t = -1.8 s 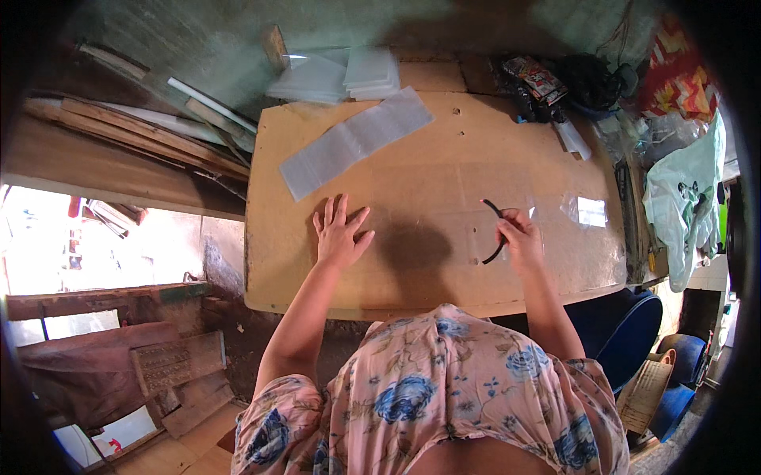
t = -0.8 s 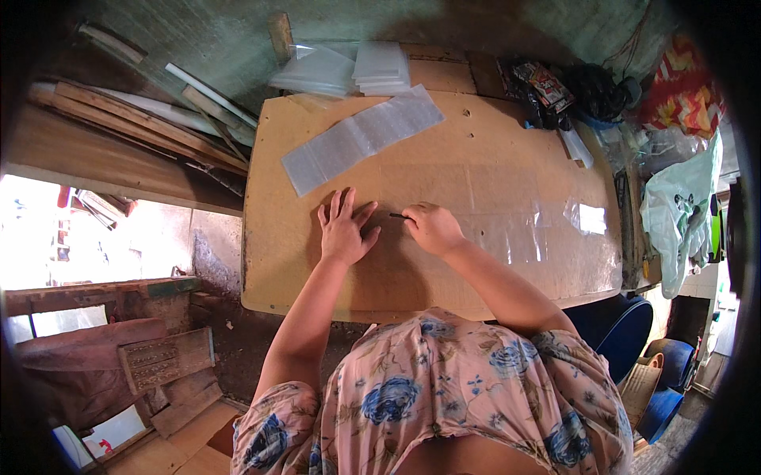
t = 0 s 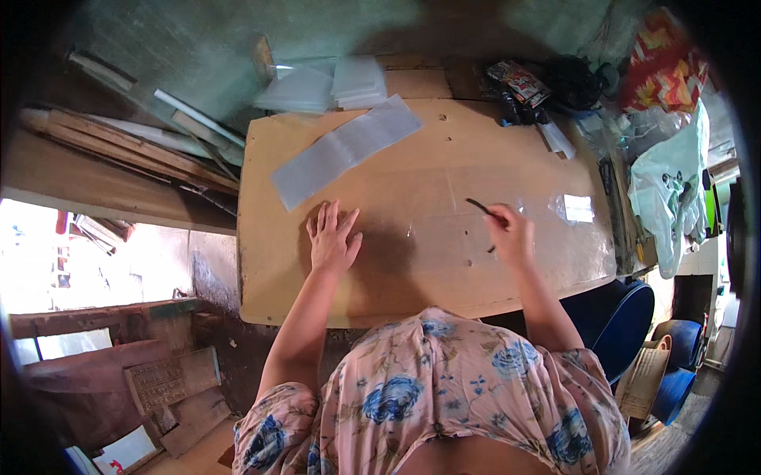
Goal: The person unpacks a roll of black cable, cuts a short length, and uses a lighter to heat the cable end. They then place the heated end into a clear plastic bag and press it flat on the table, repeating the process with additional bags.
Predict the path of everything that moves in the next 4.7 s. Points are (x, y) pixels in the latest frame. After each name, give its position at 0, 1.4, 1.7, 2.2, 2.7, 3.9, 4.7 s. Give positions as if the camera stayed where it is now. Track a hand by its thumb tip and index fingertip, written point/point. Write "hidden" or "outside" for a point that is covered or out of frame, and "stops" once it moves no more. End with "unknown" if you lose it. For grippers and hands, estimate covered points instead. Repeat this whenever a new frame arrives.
curved black cable piece: (493, 218) (615, 248) (612, 260) stops
long stack of translucent plastic bags: (346, 150) (346, 150) (346, 150) (346, 150) (347, 153) (373, 162) (422, 124)
clear plastic bag: (452, 216) (463, 234) (447, 248) (230, 201) (256, 208) (278, 220) (278, 220)
clear plastic bag: hidden hidden hidden hidden hidden (560, 114) (555, 174)
left hand: (360, 236)/(357, 212) (405, 246)/(406, 242) (425, 258)/(417, 247) (172, 223)/(169, 225) (284, 255)/(277, 244) (344, 215)/(323, 190) (479, 135)/(471, 109)
right hand: (486, 218)/(488, 210) (601, 240)/(612, 234) (480, 243)/(476, 201) (293, 142)/(295, 140) (338, 187)/(322, 174) (553, 101)/(551, 100) (571, 175)/(567, 174)

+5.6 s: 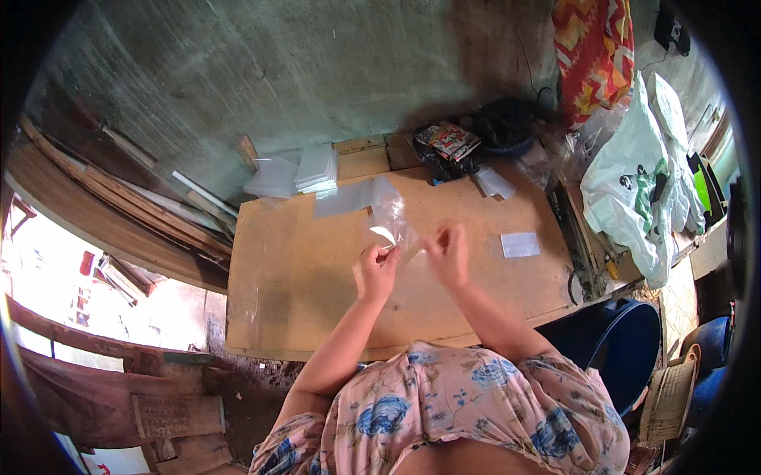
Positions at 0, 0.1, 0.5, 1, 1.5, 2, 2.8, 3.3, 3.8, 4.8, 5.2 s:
clear plastic bag: (390, 220) (385, 223) (397, 242) (392, 239) (404, 253) (411, 261) (405, 262) (435, 264) (439, 262) (437, 272) (437, 271)
left hand: (395, 249)/(390, 256) (401, 253)/(396, 259) (363, 245)/(359, 256) (399, 271)/(400, 267) (387, 267)/(384, 266) (377, 293)/(379, 277) (393, 282)/(385, 256) (386, 286)/(383, 259) (417, 276)/(413, 251) (420, 269)/(417, 265) (450, 276)/(451, 260)
right hand: (425, 234)/(433, 228) (401, 256)/(406, 249) (434, 234)/(432, 236) (415, 243)/(415, 243) (447, 249)/(442, 256) (406, 273)/(404, 264) (423, 255)/(428, 240) (489, 258)/(497, 247) (498, 245)/(499, 243) (480, 255)/(480, 258) (486, 256)/(493, 246)

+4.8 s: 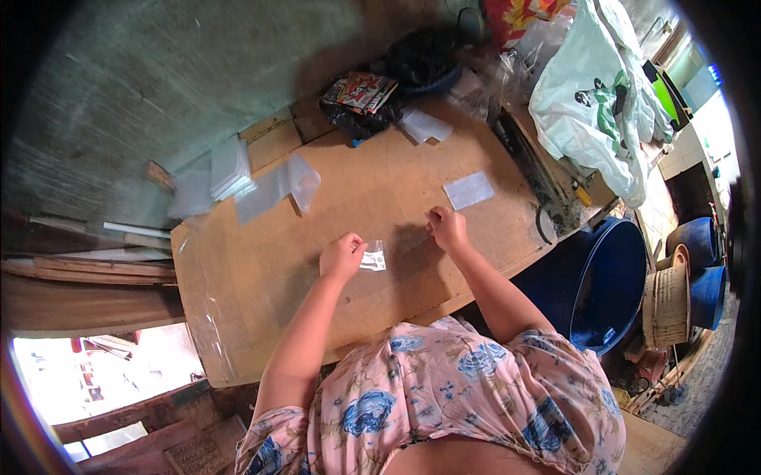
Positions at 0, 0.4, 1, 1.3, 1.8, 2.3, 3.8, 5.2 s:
curved black cable piece: (537, 222) (537, 222) (537, 222) (537, 222) (540, 218) (438, 227) (450, 220) (473, 209)
clear plastic bag: (378, 254) (378, 259) (345, 255) stops
left hand: (364, 247)/(359, 243) (398, 246)/(395, 227) (399, 239)/(392, 219) (400, 239)/(393, 218) (400, 239)/(392, 219) (401, 239)/(393, 218) (399, 236)/(388, 214) (281, 299)/(272, 280)
right hand: (427, 213)/(428, 216) (433, 214)/(439, 200) (429, 237)/(428, 221) (432, 236)/(432, 221) (538, 223)/(548, 223) (444, 232)/(444, 229) (455, 222)/(450, 227) (475, 215)/(473, 218)

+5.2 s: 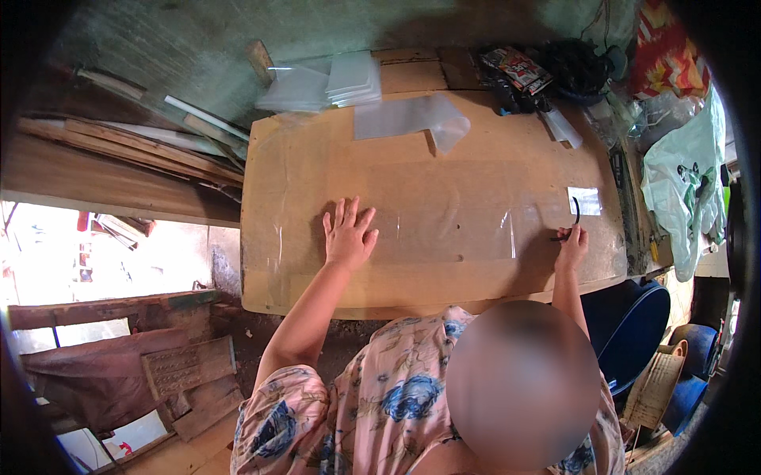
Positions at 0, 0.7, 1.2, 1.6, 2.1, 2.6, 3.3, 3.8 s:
curved black cable piece: (578, 218) (448, 237) (449, 238) (437, 224) (397, 216) (394, 215) (452, 212) (559, 228)
right hand: (577, 225)/(573, 226) (452, 236)/(449, 236) (454, 237)/(451, 237) (442, 230)/(444, 230) (403, 219)/(410, 218) (400, 218)/(408, 219) (455, 218)/(460, 217) (560, 233)/(556, 234)

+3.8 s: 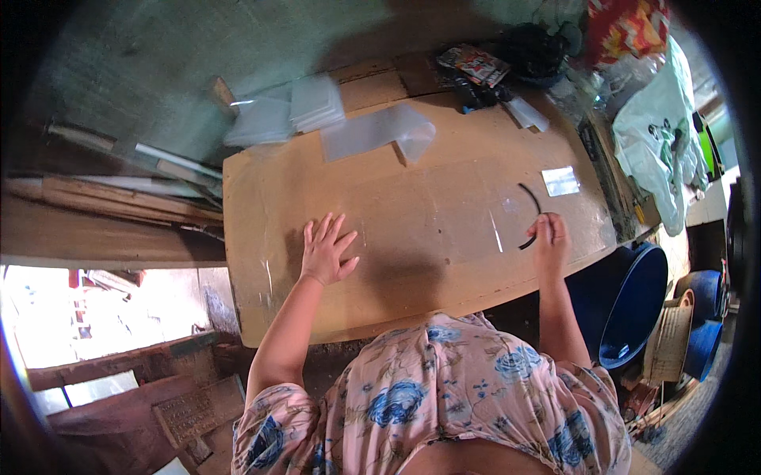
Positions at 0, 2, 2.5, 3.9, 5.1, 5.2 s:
curved black cable piece: (539, 213) hidden (606, 227) stops
long stack of translucent plastic bags: (376, 131) (376, 131) (377, 131) (395, 173) (387, 137) (387, 137)
clear plastic bag: (434, 222) (224, 233) (271, 230) (257, 238) stops
clear plastic bag: hidden hidden hidden (531, 132) (481, 137) (466, 124)
left hand: (353, 258)/(352, 233) (207, 294)/(204, 287) (314, 279)/(288, 256) (352, 158)/(356, 158) (467, 162)/(458, 180) (451, 166)/(443, 179)
right hand: (541, 217)/(537, 219) (233, 171)/(230, 166) (363, 158)/(355, 146) (541, 140)/(542, 140) (512, 145)/(524, 149) (494, 167)/(509, 159)

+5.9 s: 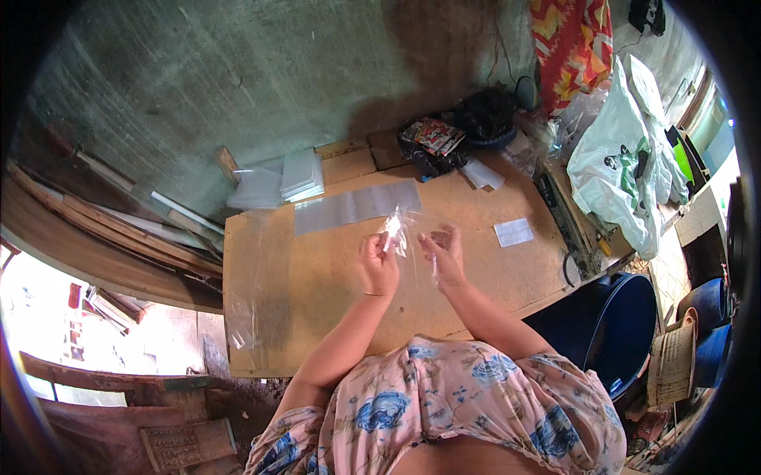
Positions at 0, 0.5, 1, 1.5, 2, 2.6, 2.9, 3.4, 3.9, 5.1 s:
clear plastic bag: (404, 237) (413, 281) (399, 295) (400, 280) (406, 289) (437, 272) (443, 270) (441, 275) (448, 274) (449, 277)
left hand: (391, 239)/(385, 238) (360, 241)/(368, 247) (372, 255)/(364, 262) (377, 275)/(362, 251) (408, 297)/(395, 267) (393, 298)/(390, 266) (450, 280)/(441, 244) (450, 265)/(445, 262) (447, 269)/(448, 253) (452, 267)/(450, 250)
right hand: (428, 232)/(433, 228) (450, 221)/(446, 227) (452, 280)/(484, 258) (470, 256)/(462, 263) (423, 285)/(421, 261) (503, 252)/(507, 244) (486, 253)/(484, 253) (479, 260)/(481, 243) (482, 262)/(481, 244) (561, 272)/(572, 268)

